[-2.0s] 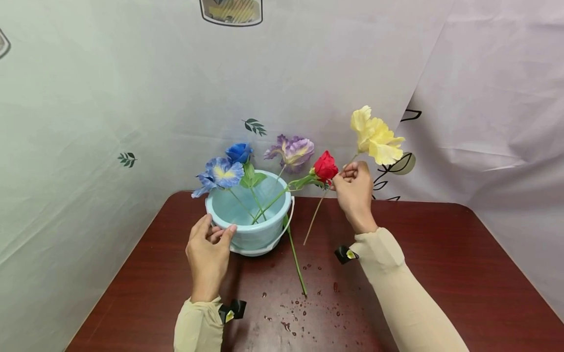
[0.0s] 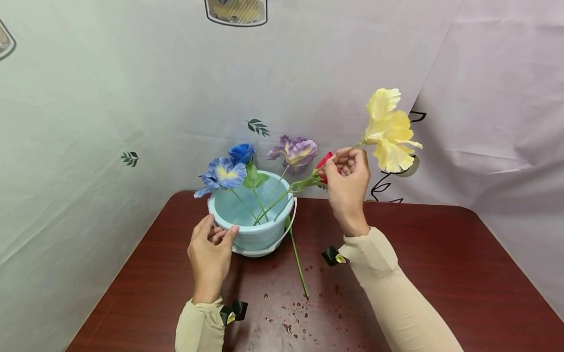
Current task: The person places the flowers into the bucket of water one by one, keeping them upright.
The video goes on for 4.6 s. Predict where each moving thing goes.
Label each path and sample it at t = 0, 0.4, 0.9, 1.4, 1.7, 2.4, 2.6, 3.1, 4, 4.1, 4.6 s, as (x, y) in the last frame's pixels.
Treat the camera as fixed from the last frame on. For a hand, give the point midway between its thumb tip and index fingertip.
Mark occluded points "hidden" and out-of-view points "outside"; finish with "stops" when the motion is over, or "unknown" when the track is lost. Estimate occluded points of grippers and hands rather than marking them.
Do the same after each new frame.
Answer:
yellow flower: (387, 132) (370, 144) (357, 154) (341, 162) (336, 166) (326, 175) (323, 177) (319, 180) (320, 183) (320, 184) (319, 187)
right hand: (330, 155) (317, 164) (307, 172) (297, 180) (293, 184) (289, 192) (288, 194) (285, 198) (288, 206) (289, 206) (292, 211)

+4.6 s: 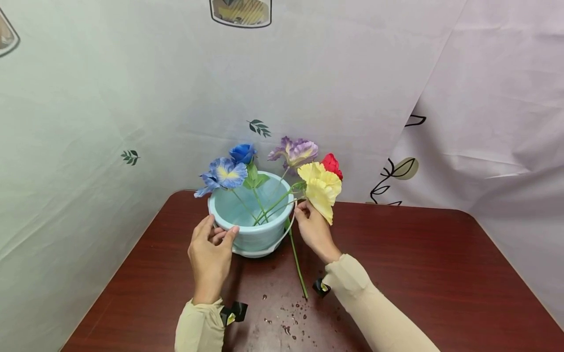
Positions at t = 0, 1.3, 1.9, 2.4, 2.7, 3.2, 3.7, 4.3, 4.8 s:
right hand: (292, 211) (295, 228) (295, 235) (292, 242) (290, 244) (288, 245) (293, 242) (294, 242) (298, 245)

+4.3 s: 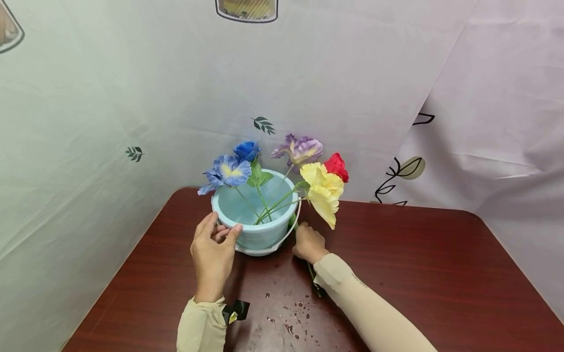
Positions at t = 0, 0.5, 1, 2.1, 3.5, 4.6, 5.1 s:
white tulip with green stem: (298, 228) (300, 229) (302, 230) (306, 225) (336, 207) (354, 188) (360, 183)
right hand: (297, 241) (301, 244) (303, 247) (308, 249) (325, 227) (337, 208) (343, 204)

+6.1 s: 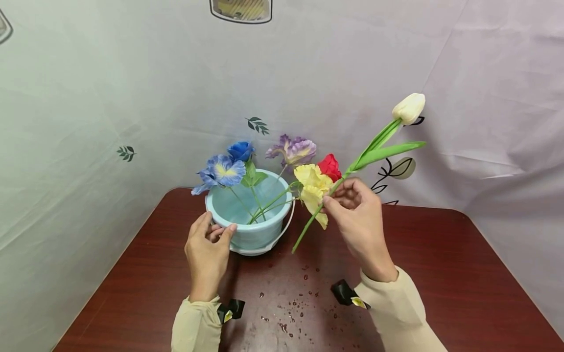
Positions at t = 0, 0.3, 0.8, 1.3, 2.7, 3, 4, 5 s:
white tulip with green stem: (347, 173) (343, 167) (335, 161) (326, 159) (306, 175) (295, 183) (287, 194) (285, 203)
right hand: (324, 196) (317, 191) (306, 183) (297, 177) (279, 189) (272, 196) (265, 206) (265, 212)

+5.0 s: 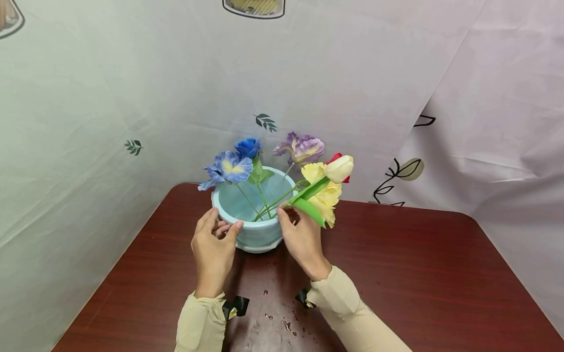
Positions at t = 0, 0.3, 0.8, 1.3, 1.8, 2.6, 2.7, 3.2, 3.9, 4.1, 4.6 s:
white tulip with green stem: (293, 201) (290, 205) (286, 202) (284, 200) (288, 201) (294, 194) (296, 193) stops
right hand: (273, 210) (273, 211) (275, 219) (276, 218) (280, 219) (284, 218) (284, 218) (285, 220) (287, 223) (289, 224) unknown

